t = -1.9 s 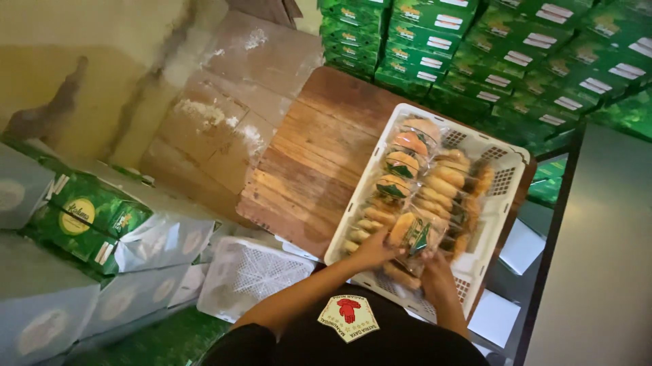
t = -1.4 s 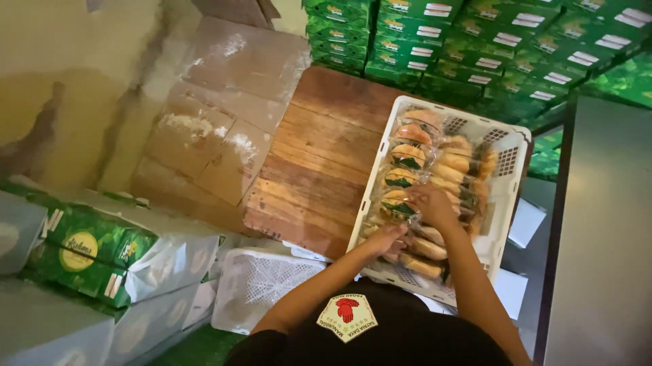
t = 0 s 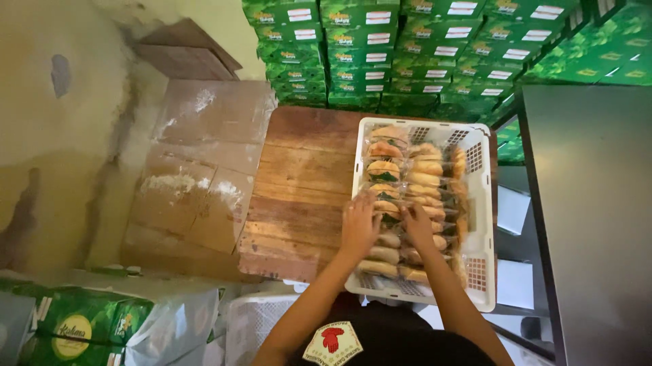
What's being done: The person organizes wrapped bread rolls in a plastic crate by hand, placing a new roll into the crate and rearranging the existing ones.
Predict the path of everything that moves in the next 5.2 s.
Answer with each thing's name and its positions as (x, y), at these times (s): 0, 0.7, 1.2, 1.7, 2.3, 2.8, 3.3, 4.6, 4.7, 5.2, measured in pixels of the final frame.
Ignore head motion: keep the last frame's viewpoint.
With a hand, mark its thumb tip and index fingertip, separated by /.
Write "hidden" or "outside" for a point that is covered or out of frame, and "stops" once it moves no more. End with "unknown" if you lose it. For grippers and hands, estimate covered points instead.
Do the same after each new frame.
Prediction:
wrapped bread roll with green label: (387, 210) (384, 213) (382, 217) (377, 221) stops
wrapped bread roll with green label: hidden outside outside outside outside (543, 242) (454, 248) (373, 248) stops
left hand: (381, 213)/(375, 194) (363, 197)/(361, 189) (390, 241)/(393, 216) (437, 259)/(439, 239) (465, 263)/(470, 241) (505, 246)/(494, 226) (439, 247)/(433, 238) (365, 243)/(352, 219) (358, 237)/(342, 212) (355, 232)/(344, 213)
right hand: (400, 208)/(404, 212) (404, 208)/(405, 210) (485, 248)/(478, 244) (618, 254)/(628, 251) (644, 229)/outside (558, 248)/(545, 245) (478, 253)/(480, 243) (406, 246)/(424, 225) (445, 239)/(468, 223) (469, 241)/(480, 246)

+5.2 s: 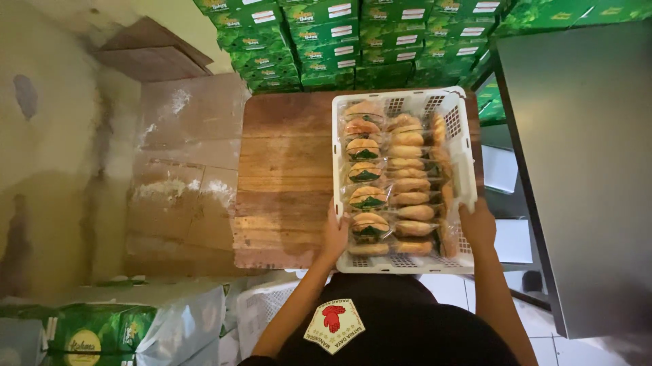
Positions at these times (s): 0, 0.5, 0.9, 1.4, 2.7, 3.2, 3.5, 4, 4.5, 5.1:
wrapped bread roll with green label: hidden hidden hidden hidden (633, 147) (633, 147) (633, 147) (632, 152) (635, 213) (531, 225)
left hand: (347, 215)/(334, 198) (349, 216)/(336, 199) (345, 219)/(335, 208) (343, 215)/(333, 205) (353, 213)/(345, 197) (334, 208)/(331, 211) (317, 218)/(326, 216) (334, 212)/(330, 214) (394, 231)/(382, 207) (381, 212)/(369, 189)
right hand: (461, 205)/(473, 207) (463, 207)/(471, 207) (465, 207)/(471, 206) (463, 211)/(469, 209) (464, 210)/(475, 205) (547, 196)/(544, 186) (590, 190)/(582, 186) (636, 169)/(632, 170) outside (563, 232)/(557, 229)

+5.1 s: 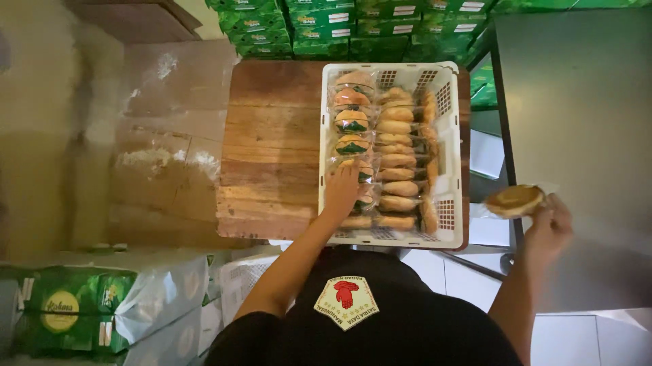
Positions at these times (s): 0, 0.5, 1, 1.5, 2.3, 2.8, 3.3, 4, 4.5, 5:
wrapped bread roll with green label: (513, 200) (483, 210) (475, 206) (365, 206) (355, 207) (354, 215) (349, 211) (375, 202) (351, 219) (351, 216)
left hand: (367, 184)/(357, 159) (366, 136)/(354, 116) (365, 93)/(359, 74) (362, 126)/(358, 104) (355, 212)/(346, 188) (342, 217)/(335, 205) (335, 207)/(333, 205) (363, 259)/(365, 251) (329, 200)/(333, 192) (335, 189)/(331, 186)
right hand: (545, 209)/(539, 206) (509, 217)/(511, 208) (491, 209)/(490, 208) (376, 223)/(376, 219) (367, 210)/(372, 202) (364, 201)/(366, 194) (383, 188)/(388, 184) (385, 211)/(392, 192) (369, 208)/(371, 199) (378, 197)/(386, 194)

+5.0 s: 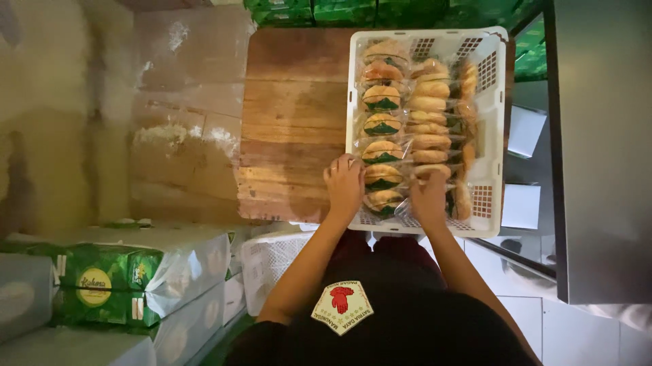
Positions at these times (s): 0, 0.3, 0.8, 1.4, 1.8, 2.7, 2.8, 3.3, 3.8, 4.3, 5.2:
wrapped bread roll with green label: hidden hidden outside outside outside outside outside (604, 102) (494, 55) (442, 58) (443, 56)
left hand: (366, 172)/(361, 169) (367, 172)/(364, 168) (394, 179)/(389, 156) (380, 175)/(359, 155) (366, 180)/(351, 176) (368, 179)/(350, 176) (367, 178)/(350, 174) (372, 176)/(350, 171) (370, 182)/(352, 174) (373, 174)/(351, 165) (371, 173)/(350, 163)
right hand: (411, 181)/(419, 177) (383, 214)/(402, 200) (387, 212)/(399, 203) (606, 178)/(607, 172) (649, 181)/outside outside outside outside/(645, 96) (537, 36)/(526, 42) (465, 51)/(473, 51) (428, 85)/(428, 82)

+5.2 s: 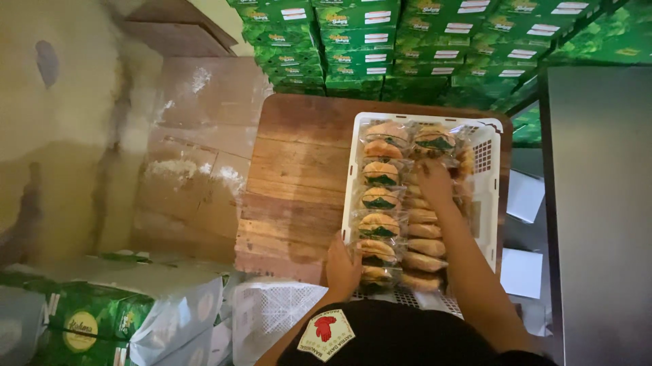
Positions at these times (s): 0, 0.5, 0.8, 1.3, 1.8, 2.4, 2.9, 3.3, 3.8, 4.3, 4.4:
left hand: (360, 246)/(341, 232) (360, 247)/(343, 233) (358, 248)/(340, 236) (353, 243)/(337, 236) (362, 249)/(344, 248) (340, 255)/(337, 248) (341, 255)/(338, 253) (344, 255)/(339, 255) (345, 250)/(339, 248) (350, 243)/(341, 244) (352, 244)/(341, 240)
right hand: (419, 167)/(420, 163) (410, 228)/(412, 209) (410, 281)/(410, 261) (431, 317)/(423, 301) (476, 294)/(489, 268) (466, 283)/(468, 270) (468, 288)/(469, 273) (467, 288)/(468, 273) (466, 285)/(470, 269) (470, 284)/(474, 273) (471, 285)/(475, 274)

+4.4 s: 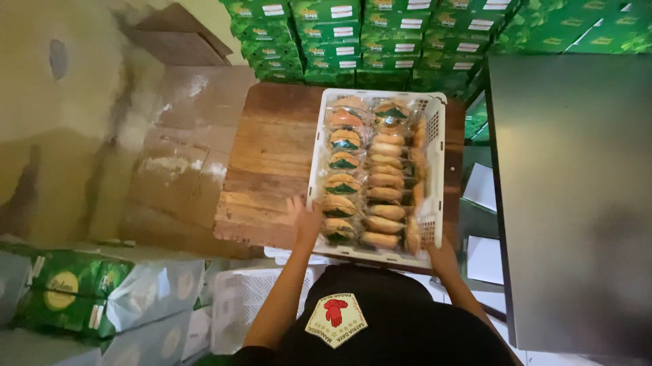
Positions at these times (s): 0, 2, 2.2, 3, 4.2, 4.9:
white plastic crate: (376, 177) (370, 189) (372, 187) (376, 183) stops
wrapped bread roll with green label: hidden (618, 207) (624, 201) (401, 201) (385, 127) (385, 127)
left hand: (316, 203)/(307, 200) (313, 208)/(303, 211) (314, 206)/(305, 210) (398, 224)/(390, 199) (311, 189)/(304, 175) (313, 191)/(308, 187)
right hand: (426, 242)/(432, 235) (597, 247)/(603, 235) (632, 210)/(638, 213) (400, 187)/(397, 185) (397, 130)/(397, 134) (379, 153)/(384, 149)

